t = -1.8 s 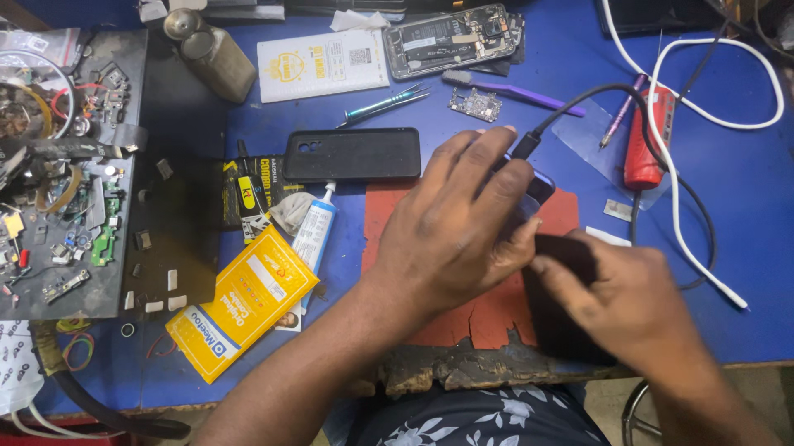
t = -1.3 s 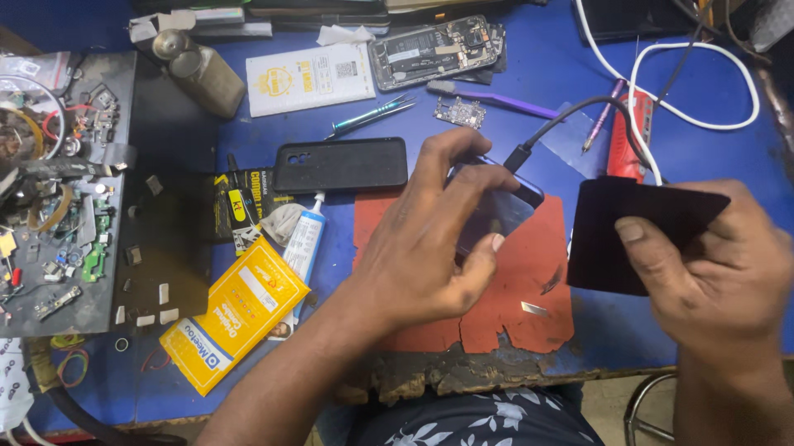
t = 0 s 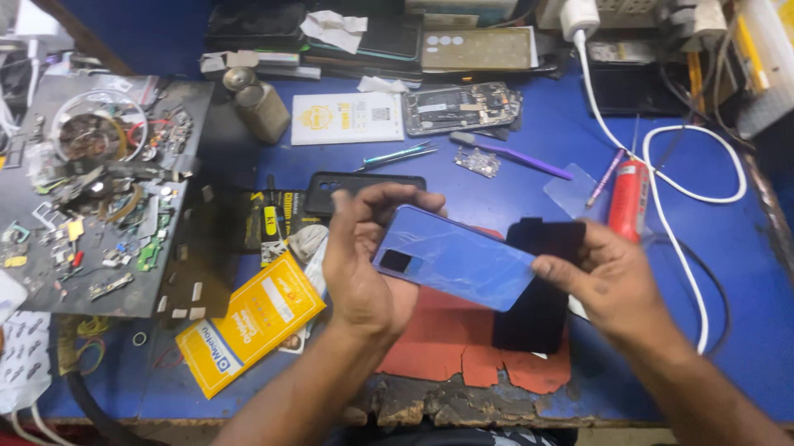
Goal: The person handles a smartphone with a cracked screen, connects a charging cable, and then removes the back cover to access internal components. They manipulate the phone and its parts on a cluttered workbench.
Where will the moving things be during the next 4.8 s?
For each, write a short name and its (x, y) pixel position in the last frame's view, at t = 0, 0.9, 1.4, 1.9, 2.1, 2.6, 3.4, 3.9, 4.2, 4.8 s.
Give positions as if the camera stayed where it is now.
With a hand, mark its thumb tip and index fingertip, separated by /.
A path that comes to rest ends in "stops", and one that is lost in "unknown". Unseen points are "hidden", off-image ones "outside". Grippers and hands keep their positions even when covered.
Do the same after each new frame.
blue smartphone body: (454, 256) (477, 310) (486, 301) (490, 310) (489, 309) (466, 284) (444, 261) (441, 264) (437, 265) (443, 278)
blue phone back cover with grey inside: (454, 259) (484, 318) (488, 310) (492, 316) (491, 314) (466, 288) (444, 265) (440, 269) (437, 269) (442, 284)
thin black plastic sheet: (537, 285) (532, 275) (542, 275) (520, 247) (526, 245) (550, 257) (525, 321) (507, 318) (505, 315) (519, 318)
left hand: (343, 196)/(407, 191) (427, 236)/(500, 248) (457, 220)/(519, 241) (459, 230)/(519, 251) (457, 225)/(517, 240) (407, 201)/(487, 226) (363, 227)/(455, 230) (360, 241)/(448, 237) (360, 241)/(446, 238) (359, 245)/(453, 242)
right hand: (539, 266)/(535, 238) (536, 251)/(531, 242) (526, 260)/(531, 249) (499, 252)/(511, 243) (506, 240)/(510, 230) (544, 240)/(535, 213) (521, 336)/(503, 302) (507, 331)/(494, 300) (504, 330)/(492, 295) (519, 330)/(512, 307)

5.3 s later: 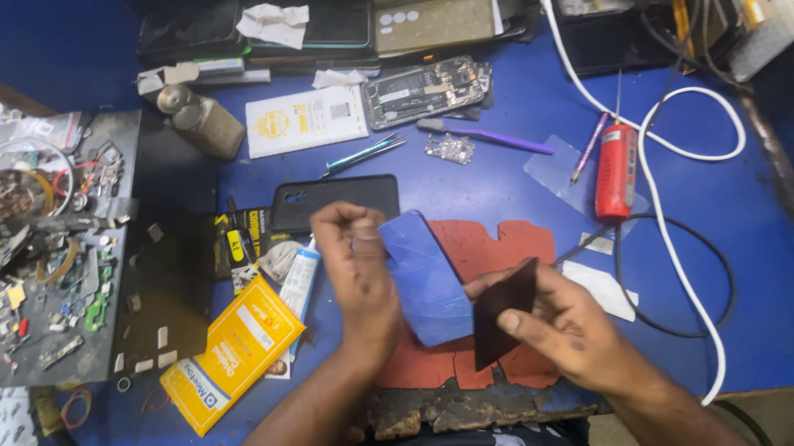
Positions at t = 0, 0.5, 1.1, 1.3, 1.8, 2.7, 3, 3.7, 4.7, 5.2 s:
blue smartphone body: (424, 275) (426, 260) (439, 280) (443, 283) (428, 279) (414, 252) (416, 250) (442, 271) (463, 302) (464, 299)
blue phone back cover with grey inside: (424, 278) (424, 263) (427, 282) (427, 285) (417, 287) (408, 264) (414, 263) (444, 275) (465, 306) (466, 304)
thin black plastic sheet: (504, 312) (490, 331) (509, 328) (540, 308) (535, 335) (495, 341) (484, 325) (514, 287) (502, 260) (508, 269)
black charging cable: (689, 229) (689, 229) (668, 218) (678, 224) stops
left hand: (373, 218)/(364, 205) (464, 281)/(384, 179) (455, 295)/(417, 193) (452, 300)/(420, 191) (426, 283)/(408, 184) (419, 260)/(374, 179) (426, 260)/(376, 179) (360, 223)/(442, 200) (409, 241)/(475, 221) (413, 240)/(472, 225)
right hand: (508, 319)/(489, 289) (494, 343)/(471, 295) (511, 341)/(499, 315) (537, 299)/(527, 257) (534, 334)/(521, 283) (495, 351)/(501, 292) (477, 323)/(483, 283) (505, 270)/(499, 240) (508, 237)/(486, 219) (499, 240)/(523, 240)

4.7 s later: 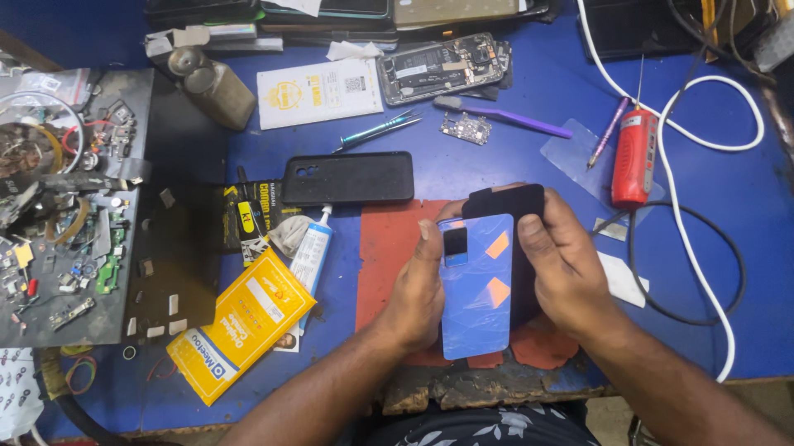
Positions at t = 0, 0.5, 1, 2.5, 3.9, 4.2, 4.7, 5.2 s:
blue smartphone body: (475, 282) (475, 280) (477, 281) (445, 287) (434, 245) stops
blue phone back cover with grey inside: (476, 287) (476, 285) (481, 286) (477, 289) (504, 289) (503, 283) (625, 181) (603, 135)
thin black plastic sheet: (519, 242) (522, 251) (526, 247) (471, 187) (554, 136) stops
left hand: (424, 219)/(488, 203) (427, 219)/(485, 207) (434, 221)/(487, 206) (411, 209)/(488, 218) (375, 179)/(445, 161) (374, 177)/(445, 160) (373, 181)/(446, 161) (372, 182)/(440, 168)
right hand: (524, 219)/(501, 201) (511, 224)/(536, 224) (514, 208)/(534, 212) (486, 173)/(487, 172) (482, 373)/(486, 320) (486, 359)/(491, 304) (706, 189)/(703, 150) (691, 126)/(686, 90)

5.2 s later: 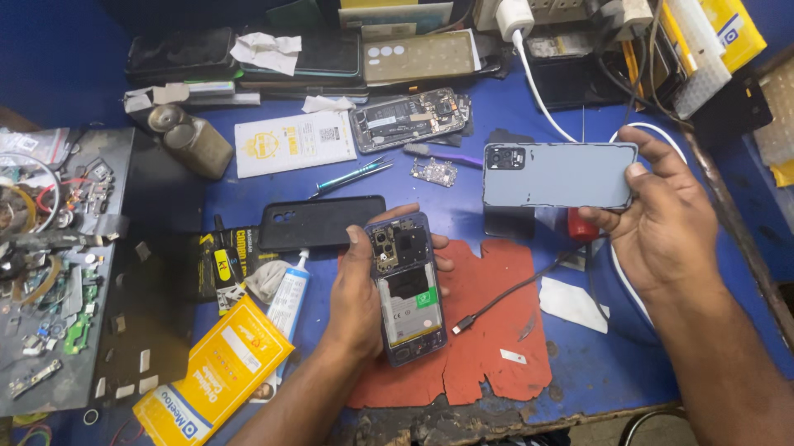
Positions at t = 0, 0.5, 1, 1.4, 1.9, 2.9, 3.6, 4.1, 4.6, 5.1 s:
blue smartphone body: (407, 287) (408, 287) (435, 297) (449, 314) (453, 318) (446, 325) (441, 341) (442, 328) (447, 329) (442, 336)
blue phone back cover with grey inside: (561, 175) (559, 121) (530, 136) stops
left hand: (349, 226)/(414, 210) (413, 254)/(415, 212) (444, 284)/(435, 208) (462, 308)/(445, 215) (458, 316)/(448, 219) (451, 320)/(450, 221) (451, 336)/(477, 246) (447, 326)/(467, 229) (450, 330)/(469, 233) (450, 338)/(473, 244)
right hand: (635, 167)/(627, 135) (607, 142)/(610, 101) (566, 179)/(563, 163) (451, 291)/(448, 274) (455, 297)/(450, 282) (456, 307)/(441, 284) (476, 316)/(444, 296) (487, 293)/(465, 278) (473, 331)/(441, 298) (473, 322)/(447, 298)

